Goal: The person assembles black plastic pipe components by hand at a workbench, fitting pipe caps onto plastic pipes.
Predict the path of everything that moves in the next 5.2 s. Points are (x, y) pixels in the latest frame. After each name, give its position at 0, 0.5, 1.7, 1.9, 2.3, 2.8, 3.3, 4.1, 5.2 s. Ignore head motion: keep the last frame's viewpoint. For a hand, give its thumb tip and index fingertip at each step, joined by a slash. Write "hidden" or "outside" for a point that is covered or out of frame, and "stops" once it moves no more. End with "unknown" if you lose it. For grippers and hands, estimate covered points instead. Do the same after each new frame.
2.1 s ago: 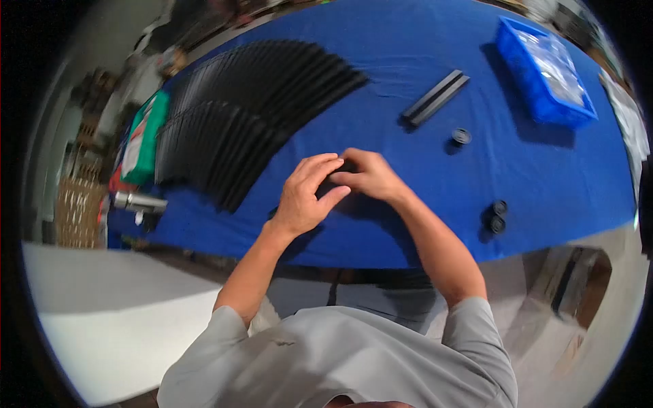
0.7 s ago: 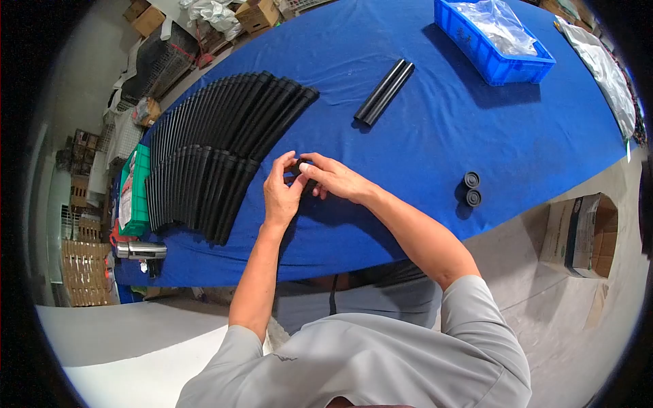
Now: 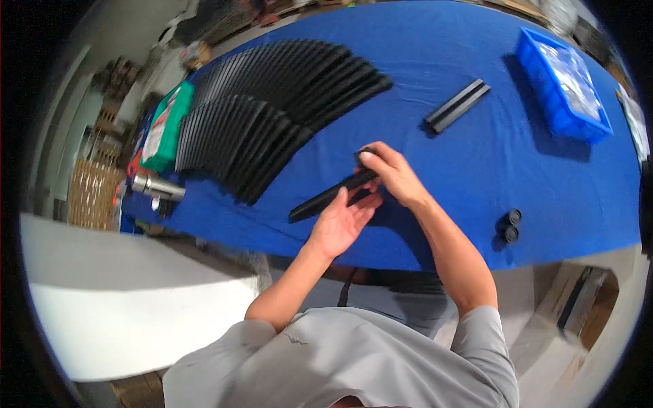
black plastic pipe: (334, 196) (294, 192) (295, 192) (298, 191) (305, 192) (303, 193) stops
black pipe cap: (363, 157) (347, 170) (337, 182) (342, 180) (349, 178) (347, 182) (346, 183) stops
left hand: (341, 186)/(365, 183) (312, 187)/(317, 171) (316, 190)/(318, 179) (316, 187)/(320, 176) (284, 197)/(294, 180) (281, 198)/(291, 186) stops
right hand: (364, 155)/(359, 157) (355, 175)/(352, 161) (348, 189)/(344, 174) (350, 190)/(346, 172) (348, 186)/(347, 174) (346, 190)/(346, 177) (342, 193)/(343, 181) (341, 194)/(342, 180) (339, 203)/(341, 188)

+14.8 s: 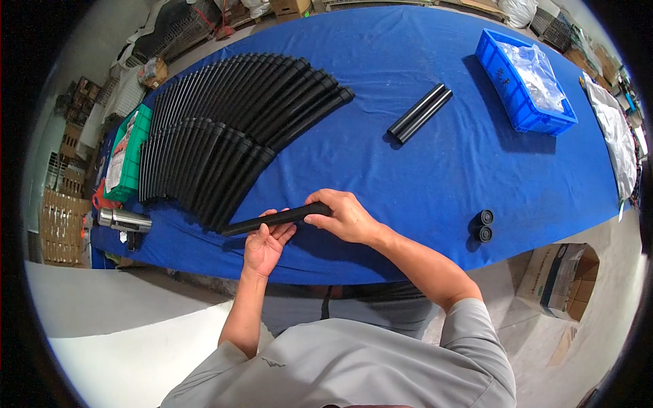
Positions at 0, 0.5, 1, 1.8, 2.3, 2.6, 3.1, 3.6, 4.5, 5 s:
black plastic pipe: (276, 218) (273, 219) (291, 203) (209, 173) (212, 161) (213, 158) hidden hidden hidden hidden
black pipe cap: (322, 210) (324, 208) (351, 179) (228, 140) (230, 137) (230, 137) hidden hidden hidden hidden
black pipe cap: (485, 217) (485, 217) (485, 217) (485, 217) (485, 217) (485, 217) (485, 217) (481, 209) (309, 155) (311, 160)
left hand: (262, 225)/(273, 210) (265, 226)/(272, 208) (231, 223)/(236, 212) (212, 179)/(204, 166) (215, 168)/(207, 157) (213, 167)/(205, 155) (442, 200)/(462, 183) (470, 207)/(485, 200) (306, 164)/(310, 143) (303, 171)/(316, 138)
right hand: (309, 218)/(308, 203) (311, 220)/(309, 206) (332, 185)/(331, 181) (318, 196)/(319, 169) (319, 195)/(318, 174) (313, 198)/(310, 181) (319, 196)/(314, 184) (318, 211)/(315, 197) (316, 224)/(325, 228) (315, 223)/(324, 227)

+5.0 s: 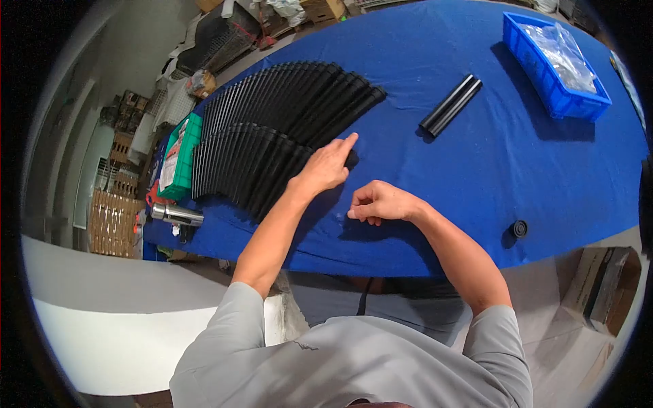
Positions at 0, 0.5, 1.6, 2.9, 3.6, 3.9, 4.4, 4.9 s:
black plastic pipe: (447, 102) (452, 98) (342, 218) (324, 223) (331, 222) (338, 223) (328, 231) (327, 217)
left hand: (342, 167)/(352, 136) (430, 121)/(444, 104) (328, 241)/(316, 231) (328, 237)/(324, 218) (330, 233)/(319, 213) (327, 233)/(320, 217) (325, 244)/(323, 226) (327, 213)/(346, 209)
right hand: (349, 214)/(359, 219) (351, 217)/(359, 219) (345, 229)/(330, 201) (348, 233)/(327, 202) (346, 220)/(338, 211) (347, 232)/(329, 215) (350, 236)/(329, 220) (348, 220)/(347, 209)

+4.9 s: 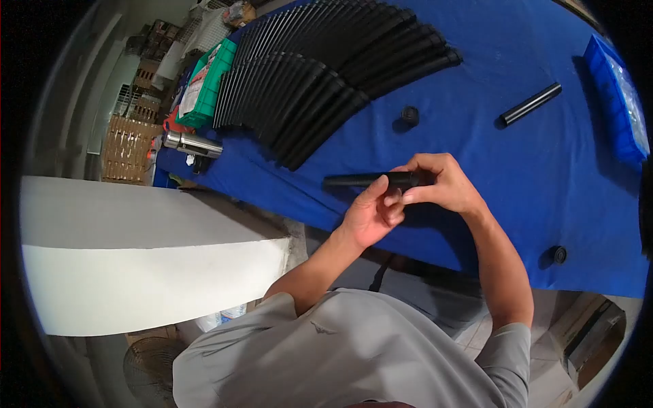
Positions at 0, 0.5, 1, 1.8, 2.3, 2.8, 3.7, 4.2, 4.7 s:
black pipe cap: (409, 115) (412, 116) (426, 149) (408, 170) (406, 173) (402, 172) (417, 173) stops
black plastic pipe: (373, 180) (378, 111) (346, 174) (341, 174) (337, 175) (335, 173) (353, 173) stops
left hand: (376, 177)/(399, 177) (409, 127)/(409, 111) (385, 196)/(394, 170) (366, 175)/(373, 162) (368, 176)/(374, 164) (367, 174)/(375, 165) (337, 175)/(349, 162) (340, 176)/(345, 161) (343, 177)/(350, 162)
right hand: (403, 192)/(401, 177) (449, 120)/(438, 114) (414, 158)/(418, 143) (397, 183)/(395, 165) (391, 182)/(390, 162) (389, 184)/(388, 163) (395, 183)/(398, 164) stops

